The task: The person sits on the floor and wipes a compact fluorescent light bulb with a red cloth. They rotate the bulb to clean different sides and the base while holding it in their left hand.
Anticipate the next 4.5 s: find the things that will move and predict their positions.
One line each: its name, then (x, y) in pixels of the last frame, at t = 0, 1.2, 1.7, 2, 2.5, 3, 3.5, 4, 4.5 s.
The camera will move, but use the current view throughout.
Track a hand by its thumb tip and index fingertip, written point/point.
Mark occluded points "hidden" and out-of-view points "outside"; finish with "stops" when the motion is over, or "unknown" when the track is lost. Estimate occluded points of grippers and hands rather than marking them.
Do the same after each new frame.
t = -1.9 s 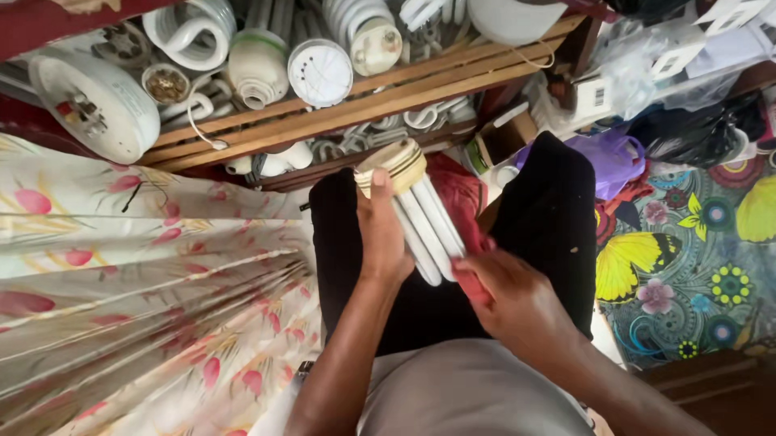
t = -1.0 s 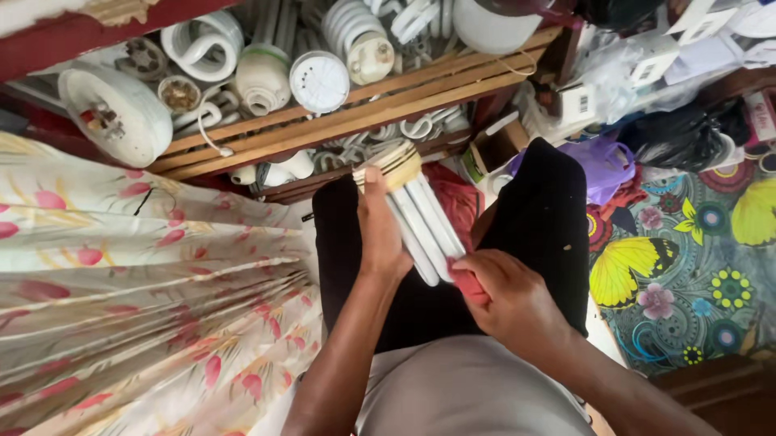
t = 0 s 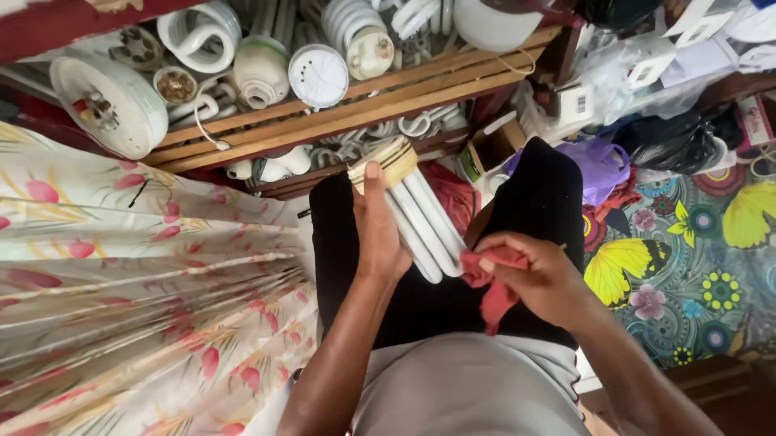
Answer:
white U-tube fluorescent bulb with cream base: (407, 208) (415, 218) (428, 228) (418, 219) (414, 212) (404, 206) (413, 211) (417, 206) (419, 204)
red cloth: (493, 281) (479, 276) (451, 217) (444, 217) (445, 205) (470, 267) (443, 199) (483, 264) (447, 190)
left hand: (373, 160)/(373, 150) (383, 179)/(390, 161) (414, 177)/(401, 171) (397, 162)/(392, 153) (394, 159)/(385, 152) (367, 155)/(373, 152) (393, 146)/(389, 147) (385, 155)/(395, 144) (390, 151)/(398, 153)
right hand: (486, 263)/(478, 252) (468, 265)/(465, 256) (436, 207)/(434, 197) (438, 209)/(421, 199) (427, 197)/(419, 183) (459, 255)/(451, 251) (426, 187)/(420, 182) (471, 251)/(471, 249) (433, 179)/(429, 173)

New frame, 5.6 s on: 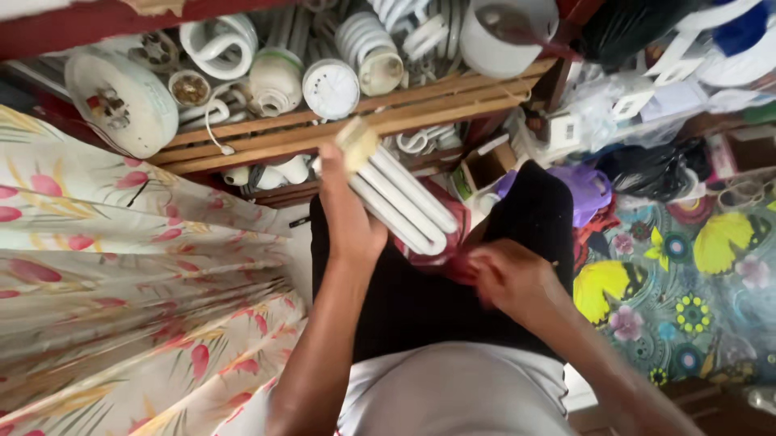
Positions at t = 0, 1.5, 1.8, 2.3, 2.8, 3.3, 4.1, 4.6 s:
white U-tube fluorescent bulb with cream base: (390, 189) (405, 193) (400, 194) (399, 197) (403, 201) (397, 196) (407, 199) (393, 196)
red cloth: (464, 266) (440, 199) (429, 203) (452, 230) (439, 207) (457, 234) (421, 206) (453, 238)
left hand: (327, 148)/(350, 133) (406, 164)/(369, 151) (395, 165)/(361, 154) (380, 161)/(353, 154) (395, 166)/(364, 157) (374, 154)/(356, 147) (397, 160)/(384, 150) (380, 150)/(345, 151)
right hand: (474, 257)/(473, 254) (431, 188)/(420, 177) (422, 190)/(410, 186) (447, 225)/(436, 219) (430, 202)/(421, 191) (447, 223)/(436, 221) (418, 193)/(406, 190) (449, 232)/(445, 229)

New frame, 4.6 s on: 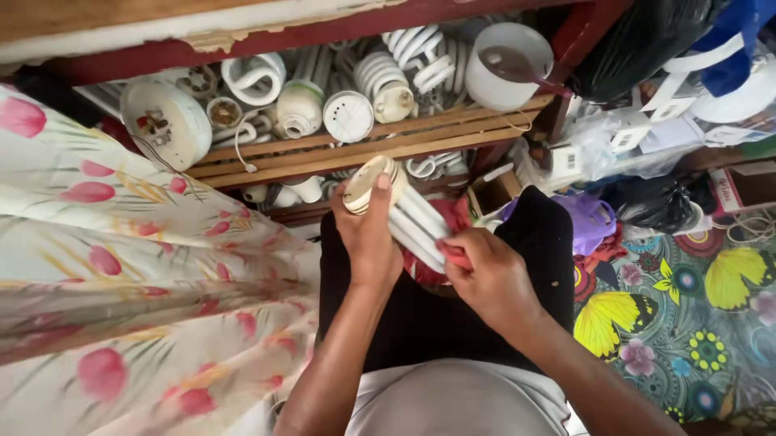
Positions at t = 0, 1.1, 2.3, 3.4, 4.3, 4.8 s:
white U-tube fluorescent bulb with cream base: (400, 214) (407, 217) (421, 221) (411, 222) (419, 219) (393, 208)
red cloth: (455, 254) (444, 236) (444, 222) (439, 218) (453, 225) (468, 276)
left hand: (389, 173)/(357, 174) (393, 178)/(362, 172) (422, 179)/(394, 170) (422, 182)/(378, 170) (428, 174)/(386, 163) (371, 154)/(355, 157)
right hand: (451, 249)/(447, 246) (433, 224)/(425, 223) (436, 208)/(428, 205) (430, 212)/(424, 197) (443, 217)/(437, 208) (465, 273)/(456, 264)

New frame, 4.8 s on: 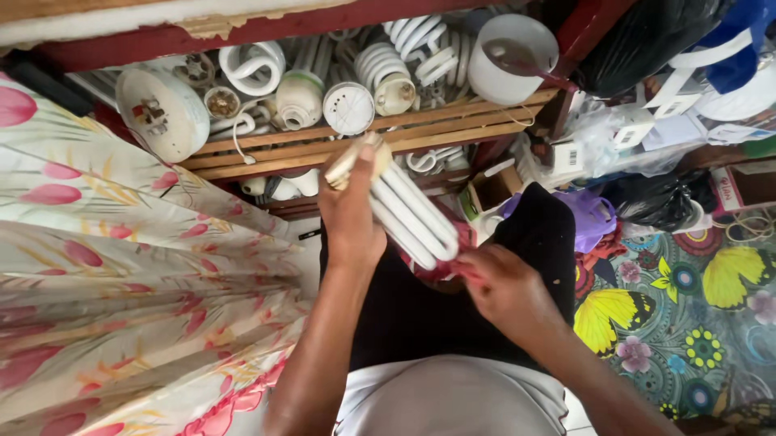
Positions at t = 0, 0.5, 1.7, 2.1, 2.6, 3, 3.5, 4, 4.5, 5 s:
white U-tube fluorescent bulb with cream base: (393, 202) (410, 202) (421, 217) (402, 206) (414, 208) (414, 217) (422, 222) (414, 217) (427, 228) (417, 220)
red cloth: (468, 271) (479, 257) (452, 213) (472, 247) (489, 264) (487, 262) (460, 207) (480, 268) (448, 221) (470, 270)
left hand: (371, 147)/(355, 150) (358, 161)/(367, 152) (404, 188)/(382, 160) (376, 167)/(356, 155) (366, 163)/(371, 158) (384, 168)/(384, 153) (394, 175)/(392, 164) (391, 174)/(382, 163) (416, 185)/(399, 178) (399, 171)/(388, 167)
right hand: (464, 269)/(456, 259) (481, 235)/(478, 222) (443, 196)/(432, 195) (467, 250)/(457, 239) (487, 247)/(488, 235) (471, 254)/(467, 244) (456, 213)/(442, 200) (473, 267)/(458, 258) (443, 208)/(435, 203) (466, 255)/(454, 252)

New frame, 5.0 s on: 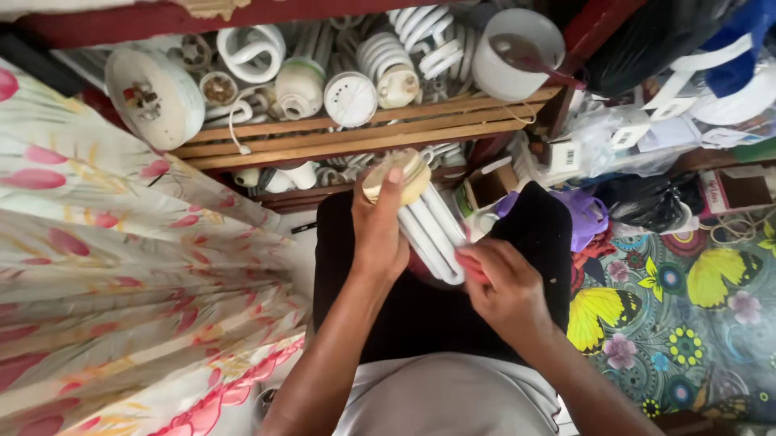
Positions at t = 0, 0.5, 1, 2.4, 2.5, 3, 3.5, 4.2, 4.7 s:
white U-tube fluorescent bulb with cream base: (418, 217) (406, 211) (414, 197) (417, 207) (416, 208) (418, 209) (418, 210) (417, 208) (395, 198)
red cloth: (472, 268) (456, 232) (471, 269) (455, 237) (452, 242) (447, 229) (449, 230) (449, 234) (460, 256)
left hand: (401, 166)/(390, 162) (390, 170)/(375, 156) (393, 169)/(366, 152) (410, 185)/(373, 169) (413, 184)/(372, 170) (434, 192)/(381, 172) (439, 191)/(378, 170) (432, 183)/(384, 168) (392, 162)/(342, 153)
right hand: (467, 253)/(456, 250) (447, 225)/(437, 221) (462, 257)/(456, 251) (453, 226)/(444, 218) (456, 232)/(445, 225) (453, 213)/(438, 210) (448, 209)/(436, 206) (439, 213)/(430, 208) (454, 248)/(447, 242)

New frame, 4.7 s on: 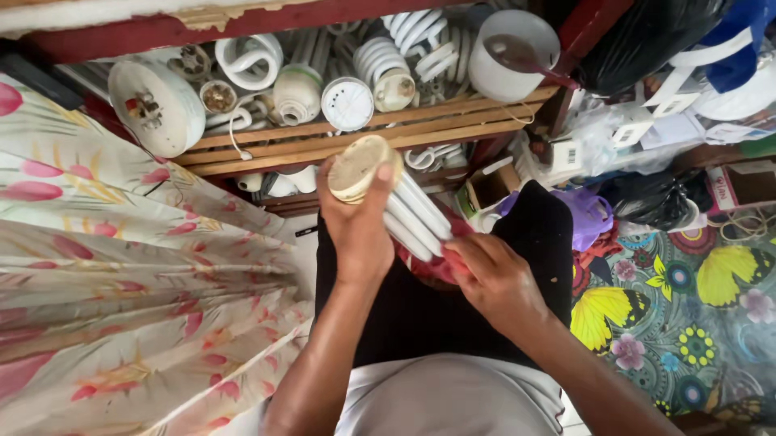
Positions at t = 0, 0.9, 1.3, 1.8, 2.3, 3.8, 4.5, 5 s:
white U-tube fluorescent bulb with cream base: (392, 200) (399, 209) (427, 216) (411, 219) (408, 214) (415, 215) (431, 247) (432, 254)
red cloth: (457, 257) (464, 259) (453, 192) (485, 287) (432, 207) (434, 239) (450, 279) (447, 284)
left hand: (388, 164)/(339, 156) (371, 159)/(358, 153) (412, 167)/(398, 151) (398, 161)/(396, 161) (405, 148)/(398, 148) (402, 170)/(387, 153) (410, 171)/(429, 177) (422, 176)/(421, 175)
right hand: (451, 249)/(444, 243) (474, 236)/(463, 226) (444, 186)/(436, 177) (484, 272)/(463, 266) (425, 230)/(415, 227) (443, 195)/(433, 196) (458, 225)/(447, 209) (458, 237)/(444, 227)

